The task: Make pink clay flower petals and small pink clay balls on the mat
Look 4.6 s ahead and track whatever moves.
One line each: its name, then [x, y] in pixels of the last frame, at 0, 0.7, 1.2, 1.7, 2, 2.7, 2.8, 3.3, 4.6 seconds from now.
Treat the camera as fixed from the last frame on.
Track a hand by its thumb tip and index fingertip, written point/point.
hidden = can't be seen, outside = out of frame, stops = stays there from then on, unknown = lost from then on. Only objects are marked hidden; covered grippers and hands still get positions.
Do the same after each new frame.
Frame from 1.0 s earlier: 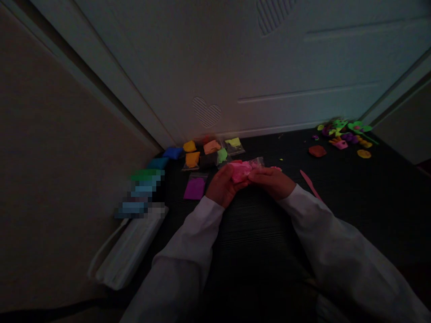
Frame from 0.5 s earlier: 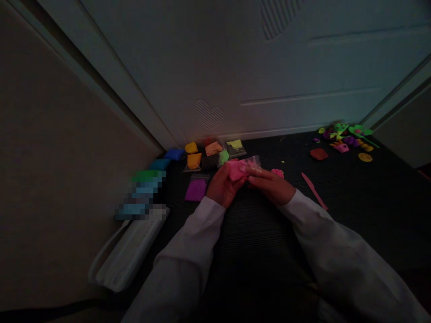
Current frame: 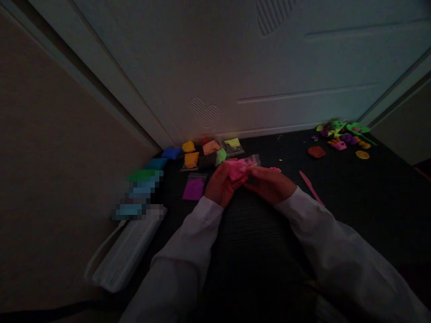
left hand: [229, 165]/[235, 160] [229, 166]/[234, 161] [233, 168]/[237, 166] [232, 168]/[240, 170] [234, 168]/[237, 167] [234, 168]/[238, 164] [235, 169]/[239, 165] [235, 169]/[240, 164] [231, 166]/[238, 171]
right hand: [253, 172]/[248, 168] [251, 174]/[249, 168] [246, 179]/[239, 164] [245, 187]/[238, 173] [245, 186]/[240, 172] [245, 181]/[240, 178] [246, 180]/[242, 180] [244, 183]/[239, 181] [243, 189]/[238, 171]

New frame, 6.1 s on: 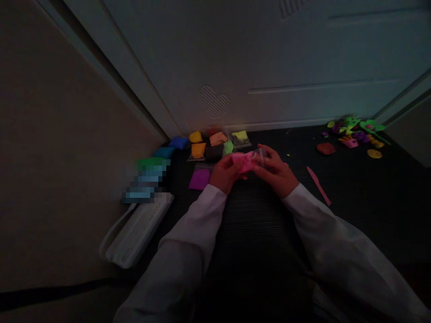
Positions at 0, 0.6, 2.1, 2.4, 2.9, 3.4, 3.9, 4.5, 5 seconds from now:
clear bag of pink clay: [246, 161] [251, 165] [249, 165] [250, 167] [249, 165] [247, 164] [238, 156] [231, 156] [233, 156]
left hand: [244, 162]/[243, 157] [252, 171]/[250, 162] [251, 168]/[247, 160] [251, 170]/[249, 162] [250, 166]/[248, 160] [249, 166]/[246, 159] [234, 157]/[233, 155] [227, 155]/[228, 153] [228, 154]/[229, 153]
right hand: [254, 171]/[249, 159] [256, 167]/[255, 169] [261, 161]/[256, 161] [257, 165]/[254, 164] [263, 158]/[257, 159] [258, 164]/[253, 162] [269, 154]/[268, 158] [244, 180]/[242, 176] [240, 190]/[239, 188]

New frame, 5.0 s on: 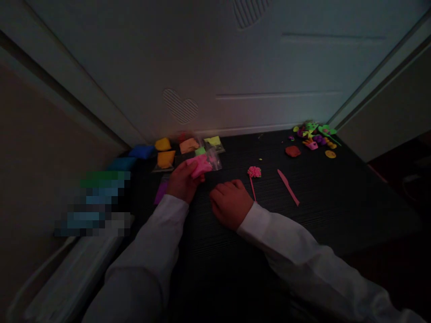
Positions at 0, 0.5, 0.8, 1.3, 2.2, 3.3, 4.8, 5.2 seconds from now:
clear bag of pink clay: [203, 165] [202, 165] [200, 166] [201, 169] [203, 173] [207, 174] [216, 183] [216, 183]
left hand: [198, 164]/[199, 162] [199, 164]/[199, 163] [197, 164]/[199, 163] [197, 165]/[199, 165] [201, 172]/[197, 163] [210, 182]/[208, 166] [217, 192]/[214, 183] [216, 191]/[212, 183]
right hand: [213, 202]/[213, 199] [229, 191]/[231, 190] [225, 193]/[226, 194] [215, 205]/[208, 202] [214, 200]/[218, 199] [224, 197]/[225, 193] [225, 192]/[222, 189] [224, 191]/[220, 187]

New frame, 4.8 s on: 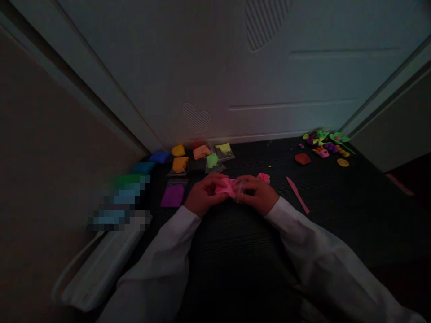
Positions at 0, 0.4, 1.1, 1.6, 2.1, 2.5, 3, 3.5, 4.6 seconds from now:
clear bag of pink clay: [228, 188] [227, 187] [226, 185] [226, 188] [223, 182] [214, 174] [216, 181] [218, 182] [221, 185]
left hand: [228, 196]/[225, 188] [227, 195]/[224, 187] [224, 192]/[220, 185] [227, 197]/[225, 189] [220, 189]/[217, 181] [214, 180]/[211, 173] [218, 185]/[217, 175] [221, 190]/[220, 173] [224, 188]/[224, 177]
right hand: [236, 197]/[233, 193] [234, 196]/[231, 192] [238, 189]/[235, 188] [235, 196]/[232, 193] [251, 172]/[250, 175] [243, 184]/[240, 183] [236, 201]/[234, 202] [235, 195]/[237, 189] [234, 190]/[237, 187]

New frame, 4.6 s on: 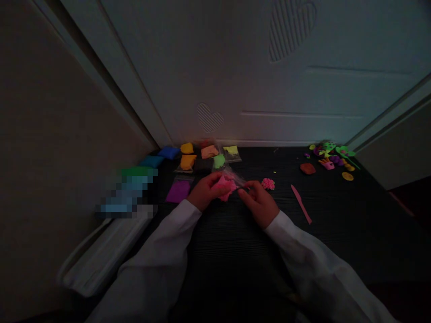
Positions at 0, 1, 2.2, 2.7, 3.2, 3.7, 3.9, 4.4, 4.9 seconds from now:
clear bag of pink clay: [227, 186] [228, 199] [224, 190] [220, 169] [221, 168] [222, 171] stops
small piece of pink clay: hidden hidden hidden hidden [248, 186] [249, 190] [238, 201] hidden hidden
left hand: [230, 189]/[231, 178] [230, 188]/[231, 187] [221, 177]/[219, 180] [214, 172]/[202, 163] [215, 174]/[201, 160] [213, 172]/[203, 161] [213, 171]/[205, 163] [208, 169]/[208, 166] [208, 170]/[209, 167]
right hand: [240, 192]/[243, 190] [243, 197]/[245, 201] [248, 188]/[247, 188] [252, 181]/[252, 188] [250, 184]/[245, 184] [250, 184]/[247, 192] [238, 201]/[243, 202] [231, 219]/[228, 214] [230, 232]/[225, 213]

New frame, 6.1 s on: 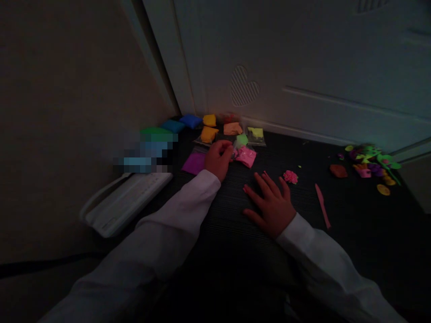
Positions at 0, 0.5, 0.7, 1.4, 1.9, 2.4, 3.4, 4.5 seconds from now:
left hand: [232, 148]/[232, 145] [232, 148]/[232, 144] [232, 148]/[232, 144] [233, 148]/[232, 145] [233, 148]/[232, 145] [233, 149]/[233, 145] [234, 149]/[233, 146] [247, 174]/[249, 166]
right hand: [244, 215]/[242, 191] [242, 219]/[241, 191] [241, 220]/[240, 193] [243, 215]/[241, 191] [244, 218]/[242, 191] [244, 219]/[242, 192] [244, 218]/[243, 191] [281, 181]/[281, 167]

